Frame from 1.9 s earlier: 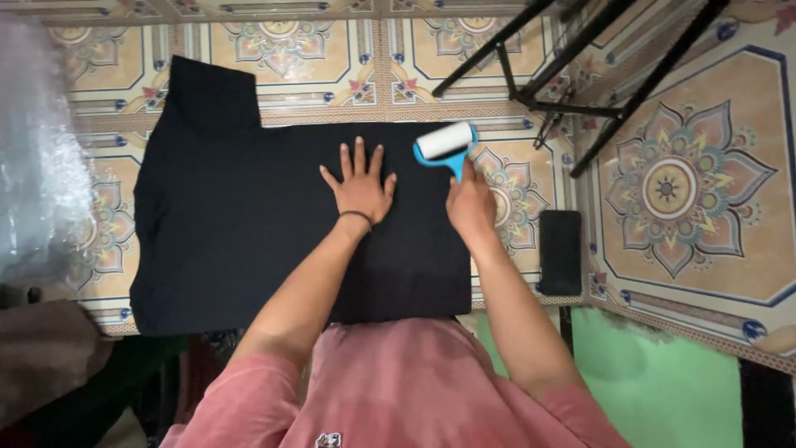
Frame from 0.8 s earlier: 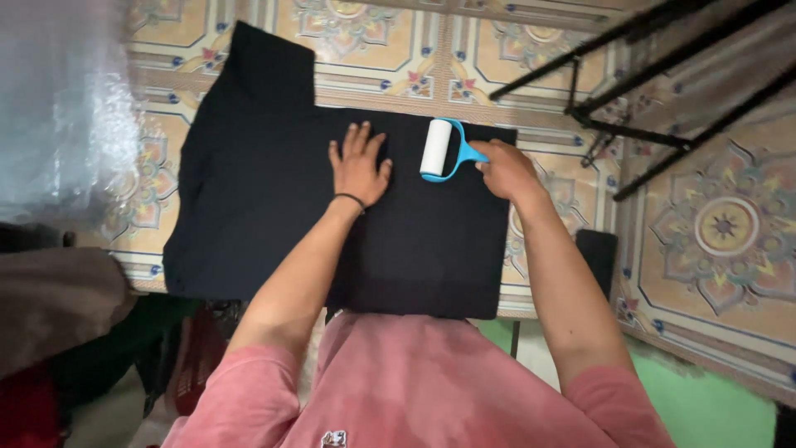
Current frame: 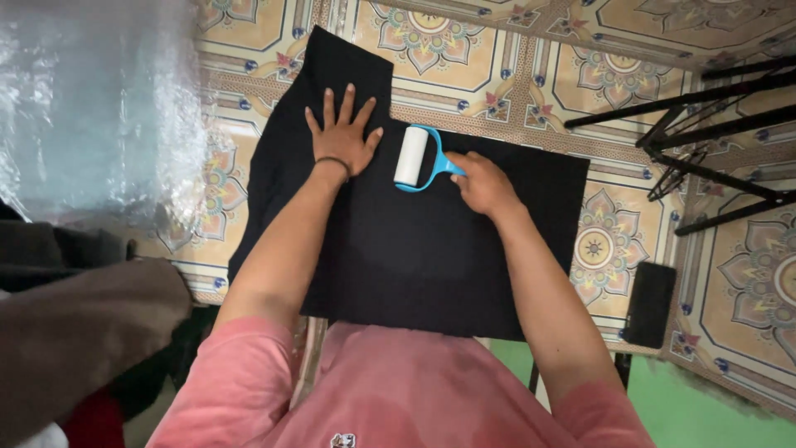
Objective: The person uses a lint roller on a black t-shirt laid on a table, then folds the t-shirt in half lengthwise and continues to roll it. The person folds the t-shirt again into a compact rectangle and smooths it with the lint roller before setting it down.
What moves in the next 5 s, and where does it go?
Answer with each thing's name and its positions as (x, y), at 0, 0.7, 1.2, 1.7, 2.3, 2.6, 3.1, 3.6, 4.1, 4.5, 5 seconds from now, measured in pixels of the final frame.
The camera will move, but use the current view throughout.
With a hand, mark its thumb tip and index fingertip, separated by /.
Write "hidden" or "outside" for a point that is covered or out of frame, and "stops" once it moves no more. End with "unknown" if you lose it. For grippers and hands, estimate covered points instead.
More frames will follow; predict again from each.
blue and white lint roller: (425, 161) (390, 115) (353, 71) (358, 44) (330, 64) (326, 88) (402, 168) (305, 146) (331, 166) (441, 206) (507, 244)
left hand: (379, 129)/(372, 103) (334, 94)/(325, 67) (313, 115)/(293, 94) (305, 117)/(284, 96) (323, 180)/(305, 153) (314, 179)/(294, 150) (316, 169)/(295, 141) (264, 202)/(251, 189) (281, 203)/(267, 196) (378, 219)/(357, 186) (478, 292)/(466, 251)
right hand: (453, 176)/(440, 155) (413, 144)/(416, 111) (374, 98)/(375, 81) (379, 72)/(380, 51) (349, 90)/(350, 73) (350, 114)/(350, 88) (427, 192)/(425, 169) (333, 167)/(324, 145) (362, 187)/(353, 163) (464, 225)/(469, 203) (525, 267)/(541, 253)

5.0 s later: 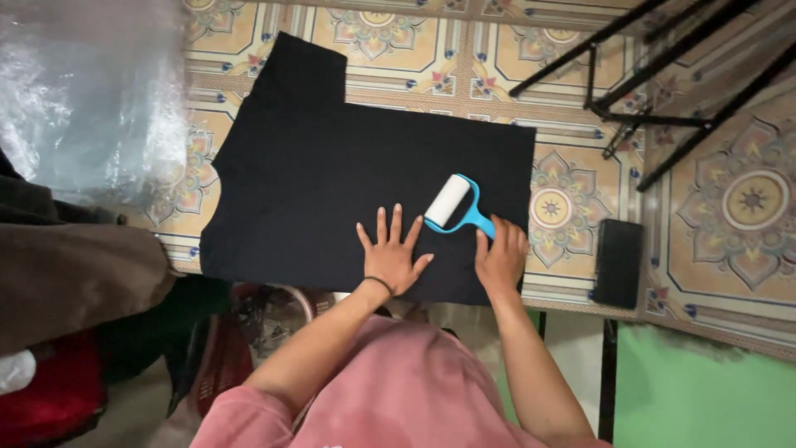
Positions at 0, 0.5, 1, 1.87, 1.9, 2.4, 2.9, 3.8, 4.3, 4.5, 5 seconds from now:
blue and white lint roller: (459, 209) (461, 208) (461, 208) (447, 216) (447, 216) (451, 212) (436, 180) (448, 153) (440, 99) (445, 79) (428, 133)
black t-shirt: (358, 202) (358, 202) (358, 202) (358, 202) (358, 202) (358, 202) (358, 202) (373, 215) (368, 187) (366, 159) (358, 150)
left hand: (432, 256)/(421, 219) (425, 254)/(422, 237) (424, 258)/(421, 253) (420, 258)/(423, 244) (419, 258)/(423, 244) (417, 252)/(410, 231) (361, 203)/(353, 182) (305, 149)/(295, 135) (288, 95)/(284, 86) (288, 67)/(279, 37) (318, 155)/(301, 133)
right hand: (479, 231)/(492, 215) (482, 229)/(496, 214) (484, 231)/(498, 218) (452, 261)/(464, 231) (452, 261)/(463, 231) (443, 255)/(459, 241) (436, 216)/(447, 190) (464, 173)/(467, 157) (468, 107)/(468, 99) (465, 93)/(467, 62) (445, 161)/(466, 142)

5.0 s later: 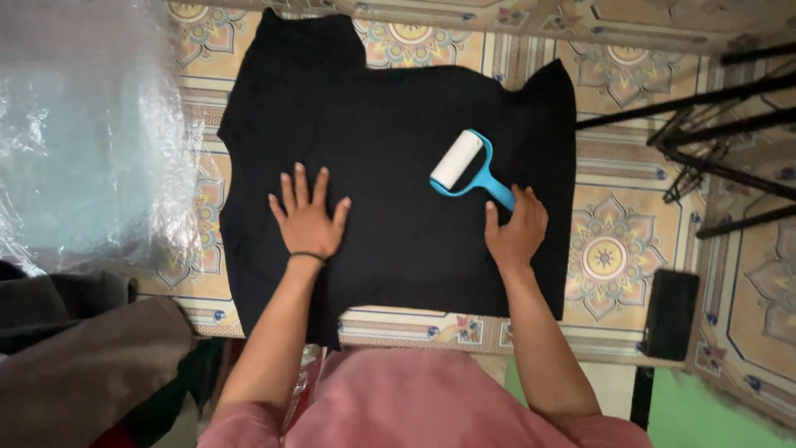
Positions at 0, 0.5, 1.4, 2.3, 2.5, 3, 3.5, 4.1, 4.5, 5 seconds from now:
blue and white lint roller: (470, 171) (496, 214) (567, 197) (538, 246) (517, 257) (465, 275) (543, 290) (538, 258) (486, 222) (395, 217)
left hand: (347, 201)/(325, 172) (465, 281)/(461, 243) (501, 298)/(499, 259) (396, 268)/(375, 238) (341, 263)/(310, 241) (432, 296)/(416, 262) (455, 304)/(453, 272) (500, 337)/(500, 320) (425, 271)/(422, 258) (288, 230)/(267, 211)
right hand: (489, 203)/(514, 185) (507, 261)/(523, 244) (554, 232)/(579, 211) (540, 290)/(558, 265) (541, 298)/(544, 273) (510, 292)/(494, 274) (571, 337)/(573, 305) (568, 299)/(570, 273) (532, 247)/(521, 225) (446, 228)/(427, 211)

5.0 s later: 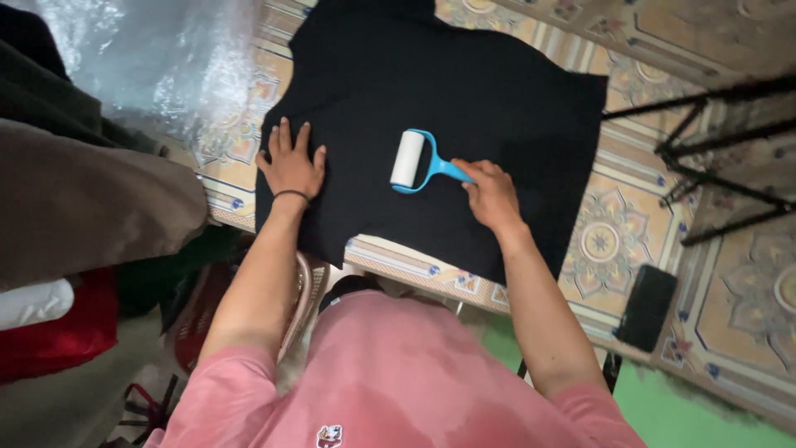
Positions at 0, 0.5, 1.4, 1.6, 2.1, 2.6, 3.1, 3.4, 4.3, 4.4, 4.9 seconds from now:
blue and white lint roller: (423, 163) (306, 121) (356, 190) (394, 202) (465, 232) (537, 269) (550, 281) (496, 241) (313, 226) (281, 228) (322, 239)
left hand: (323, 149)/(307, 127) (267, 148)/(256, 135) (306, 162)/(294, 151) (342, 185)/(325, 161) (418, 229)/(417, 205) (495, 279)/(506, 254) (507, 281)/(513, 265) (434, 246)/(435, 234) (302, 241)/(295, 233) (298, 257)/(290, 240) (272, 243)/(275, 235)
right hand: (465, 185)/(453, 164) (347, 157)/(334, 128) (401, 213)/(388, 192) (437, 223)/(424, 204) (502, 257)/(493, 235) (571, 298)/(564, 276) (579, 319)/(576, 293) (535, 272)/(527, 249) (367, 227)/(344, 213) (337, 231)/(311, 215) (375, 252)/(354, 234)

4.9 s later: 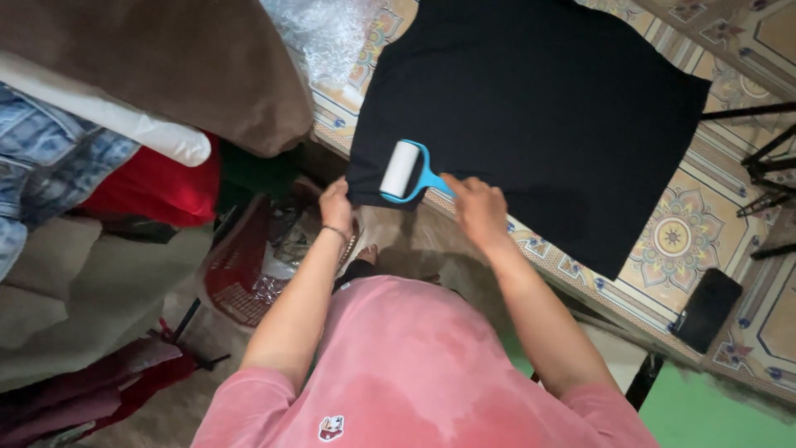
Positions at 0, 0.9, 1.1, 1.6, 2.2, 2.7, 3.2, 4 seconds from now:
blue and white lint roller: (414, 174) (677, 246) (703, 245) stops
black t-shirt: (516, 109) (525, 110) (525, 110) (525, 110) (525, 110) (525, 110) (527, 110) (547, 79)
left hand: (347, 180)/(350, 174) (563, 270)/(580, 252) (561, 274)/(576, 257) (454, 175)/(453, 163) (413, 141)/(400, 125) (395, 137)/(354, 113) (374, 148)/(355, 121) (420, 4)/(421, 15)
right hand: (456, 201)/(442, 178) (636, 279)/(667, 269) (655, 272)/(689, 265) (524, 240)/(537, 225) (532, 221)/(541, 224) (549, 231)/(551, 222) (568, 230)/(570, 227) (623, 164)/(622, 165)

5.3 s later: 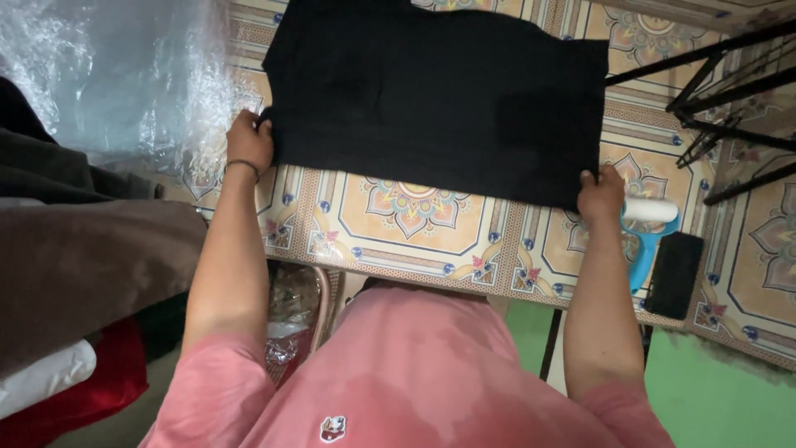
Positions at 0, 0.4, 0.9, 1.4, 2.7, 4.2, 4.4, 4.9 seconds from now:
black t-shirt: (429, 102) (424, 129) (427, 132) (429, 131) (411, 122) (421, 123) stops
left hand: (267, 120)/(259, 119) (263, 163)/(251, 154) (339, 134)/(352, 84) (336, 108)/(342, 85) (265, 137)/(281, 147) (379, 178)/(371, 145) (380, 179)/(370, 145) (430, 203)/(436, 167)
right hand: (587, 172)/(589, 171) (567, 213)/(589, 202) (447, 175)/(443, 163) (454, 171)/(459, 155) (326, 167)/(319, 171) (395, 189)/(391, 157) (429, 196)/(436, 159) (542, 182)/(548, 185)

